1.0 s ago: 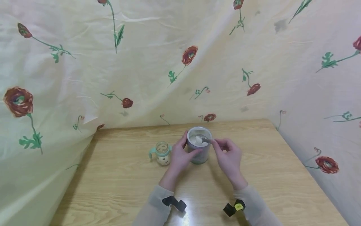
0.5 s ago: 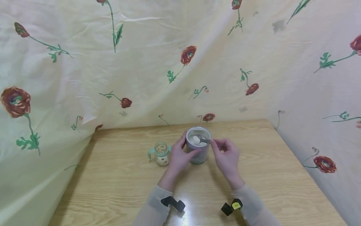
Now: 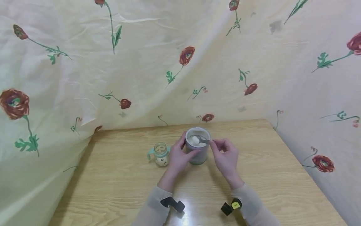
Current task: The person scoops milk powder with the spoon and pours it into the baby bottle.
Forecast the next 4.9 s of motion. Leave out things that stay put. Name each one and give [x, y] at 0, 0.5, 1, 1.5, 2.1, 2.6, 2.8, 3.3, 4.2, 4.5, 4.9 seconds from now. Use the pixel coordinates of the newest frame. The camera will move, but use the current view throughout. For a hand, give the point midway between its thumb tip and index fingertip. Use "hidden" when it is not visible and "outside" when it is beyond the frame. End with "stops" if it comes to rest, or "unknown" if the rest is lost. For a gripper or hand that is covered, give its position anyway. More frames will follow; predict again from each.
small metal measuring spoon: [204, 141] [203, 141] [203, 142] [204, 141] [206, 139] [207, 138] [207, 137] [206, 137] [199, 137] [193, 139] [181, 145]
left hand: [199, 139] [199, 140] [199, 140] [199, 139] [199, 139] [197, 139] [197, 139] [184, 136] [160, 142] [162, 146] [165, 148]
right hand: [218, 143] [218, 142] [218, 142] [218, 141] [223, 138] [225, 137] [226, 137] [225, 137] [218, 139] [212, 141] [198, 147]

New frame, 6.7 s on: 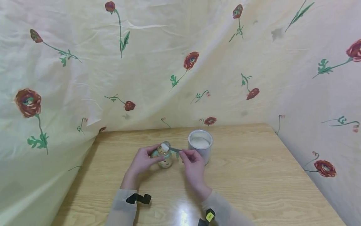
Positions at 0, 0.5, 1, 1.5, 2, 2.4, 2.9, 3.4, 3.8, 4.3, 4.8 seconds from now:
right hand: [188, 152] [185, 154] [183, 156] [182, 157] [182, 157] [182, 157] [182, 157] [181, 157] [183, 155] [184, 153] [188, 151]

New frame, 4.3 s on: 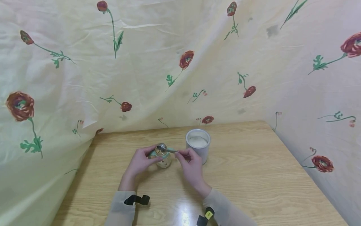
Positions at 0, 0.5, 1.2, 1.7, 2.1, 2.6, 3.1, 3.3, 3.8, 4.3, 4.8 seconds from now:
small metal measuring spoon: [169, 150] [171, 147] [194, 132] [204, 137] [204, 137] [201, 140] [199, 141] [196, 143] [196, 142] [198, 142] [203, 141]
left hand: [167, 152] [166, 150] [165, 143] [182, 138] [197, 140] stops
right hand: [182, 153] [186, 151] [210, 135] [214, 137] [211, 140] [208, 141] [206, 142] [203, 142] [201, 143] [204, 141] [218, 139]

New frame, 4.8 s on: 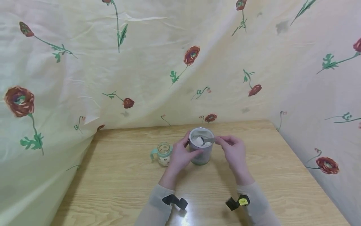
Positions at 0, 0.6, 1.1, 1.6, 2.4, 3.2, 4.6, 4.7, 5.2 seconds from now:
small metal measuring spoon: [206, 140] [209, 139] [210, 137] [208, 138] [208, 137] [210, 137] [204, 133] [202, 133] [196, 134]
right hand: [222, 138] [224, 139] [226, 139] [225, 139] [225, 139] [228, 137] [222, 136] [221, 137] [215, 137]

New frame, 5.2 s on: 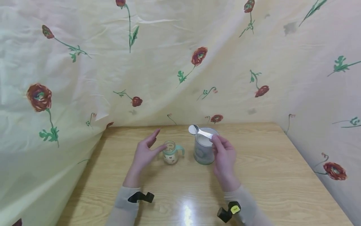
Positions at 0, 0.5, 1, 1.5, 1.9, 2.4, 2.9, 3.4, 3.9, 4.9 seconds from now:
small metal measuring spoon: [202, 132] [188, 138] [181, 138] [180, 139] [178, 140] [177, 144] [177, 146] stops
left hand: [169, 137] [166, 144] [170, 145] [172, 145] [173, 147] [174, 148] stops
right hand: [220, 137] [205, 142] [197, 140] [197, 140] [194, 143] [190, 147] [187, 149] stops

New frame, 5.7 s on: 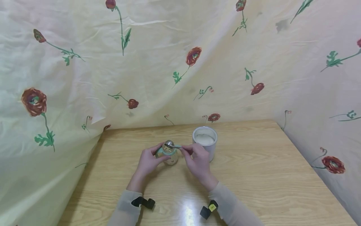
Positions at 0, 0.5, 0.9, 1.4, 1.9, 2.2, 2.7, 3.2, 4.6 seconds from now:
small metal measuring spoon: [176, 147] [177, 144] [184, 139] [204, 133] [215, 134] [215, 135] [213, 135] [211, 138] [211, 138]
left hand: [174, 150] [173, 148] [172, 143] [183, 141] [199, 140] [205, 139] [206, 137] stops
right hand: [187, 149] [190, 147] [200, 142] [222, 136] [231, 136] [228, 137] [222, 137] [221, 139] [218, 139]

